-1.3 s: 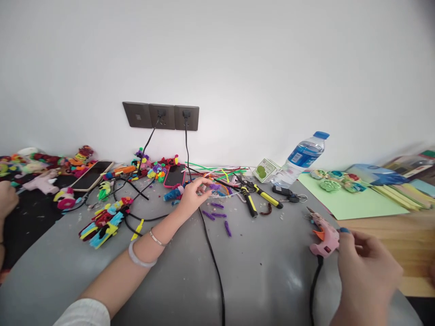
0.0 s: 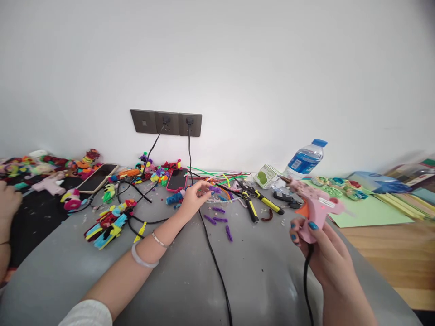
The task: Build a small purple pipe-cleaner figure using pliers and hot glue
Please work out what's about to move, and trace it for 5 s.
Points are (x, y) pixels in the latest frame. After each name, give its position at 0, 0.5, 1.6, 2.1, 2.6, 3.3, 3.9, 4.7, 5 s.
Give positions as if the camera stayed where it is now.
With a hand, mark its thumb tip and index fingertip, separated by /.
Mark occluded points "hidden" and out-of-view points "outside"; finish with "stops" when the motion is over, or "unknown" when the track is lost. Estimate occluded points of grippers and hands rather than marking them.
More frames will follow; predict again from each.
pink hot glue gun: (315, 203) (244, 184) (237, 189) (237, 188) (239, 187) (241, 188) (245, 187) (341, 228) (339, 244)
purple pipe-cleaner figure piece: (215, 189) (212, 186) (210, 185) (210, 184) (210, 183) (209, 182) stops
left hand: (211, 192)/(212, 188) (211, 189)/(209, 185) (208, 189)/(208, 184) (208, 188)/(207, 184) (207, 187)/(206, 183) (206, 186)/(204, 182) stops
right hand: (304, 220)/(300, 224) (245, 193)/(244, 207) (236, 200)/(232, 206) (235, 199)/(236, 209) (236, 199)/(240, 211) (237, 198)/(243, 212) (242, 196)/(241, 205) (337, 231)/(322, 236) (343, 244)/(334, 251)

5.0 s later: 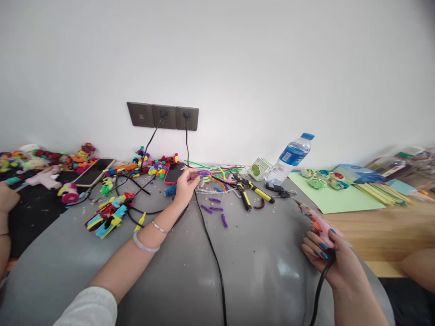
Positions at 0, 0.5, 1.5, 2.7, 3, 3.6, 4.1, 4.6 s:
purple pipe-cleaner figure piece: (203, 173) (205, 174) (207, 176) (212, 180) (211, 180) (215, 185) stops
short purple pipe-cleaner piece: (215, 200) (215, 200) (219, 198) (231, 176) (232, 175) (223, 182) (220, 185) (219, 187)
left hand: (201, 176)/(198, 173) (202, 177)/(200, 174) (205, 180)/(203, 176) (210, 184)/(208, 180) (209, 183)/(207, 179) (212, 187)/(212, 182) stops
right hand: (324, 225)/(316, 232) (309, 240)/(323, 242) (226, 197)/(223, 199) (231, 176)/(230, 178) (231, 176)/(231, 177) (223, 182)/(224, 185) (221, 184)/(222, 187) (220, 185)/(221, 188)

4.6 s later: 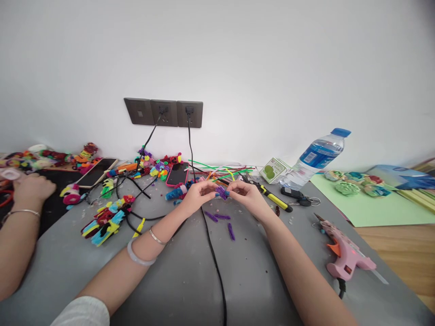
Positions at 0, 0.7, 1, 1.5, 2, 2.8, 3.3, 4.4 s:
purple pipe-cleaner figure piece: (220, 192) (220, 193) (220, 193) (216, 183) (218, 186) (217, 185) (215, 183) (219, 188)
short purple pipe-cleaner piece: (224, 193) (223, 194) (223, 195) (218, 183) (220, 186) (220, 185) (218, 183) (222, 187)
left hand: (219, 194)/(219, 190) (219, 195)/(219, 191) (218, 195)/(219, 191) (214, 188)/(212, 183) (216, 191)/(214, 185) (214, 189)/(214, 184) (213, 187)/(210, 182) (216, 192)/(215, 186)
right hand: (226, 191)/(227, 194) (225, 192)/(226, 196) (226, 192)/(227, 196) (227, 188)/(230, 190) (225, 189)/(228, 189) (230, 187)/(231, 188) (239, 188)/(235, 187) (229, 186)/(230, 187)

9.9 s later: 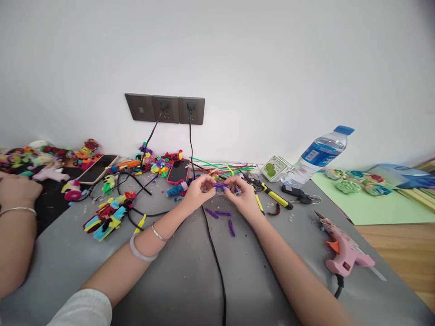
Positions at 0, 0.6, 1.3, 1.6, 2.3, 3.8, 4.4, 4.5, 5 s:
purple pipe-cleaner figure piece: (220, 186) (212, 177) (210, 173) (211, 172) (212, 173) stops
short purple pipe-cleaner piece: (221, 185) (214, 176) (211, 172) (212, 171) (213, 172) stops
left hand: (217, 191)/(214, 185) (210, 181)/(208, 176) (210, 177)/(206, 176) (210, 176)/(207, 175) (208, 175)/(206, 175) (210, 177)/(207, 179) (209, 174)/(206, 177) (208, 173)/(206, 177) (211, 180)/(207, 176)
right hand: (226, 188)/(224, 186) (218, 179)/(215, 175) (214, 172)/(214, 172) (217, 169)/(214, 170) (218, 170)/(218, 172) (218, 173)/(220, 174) (218, 170)/(218, 173) stops

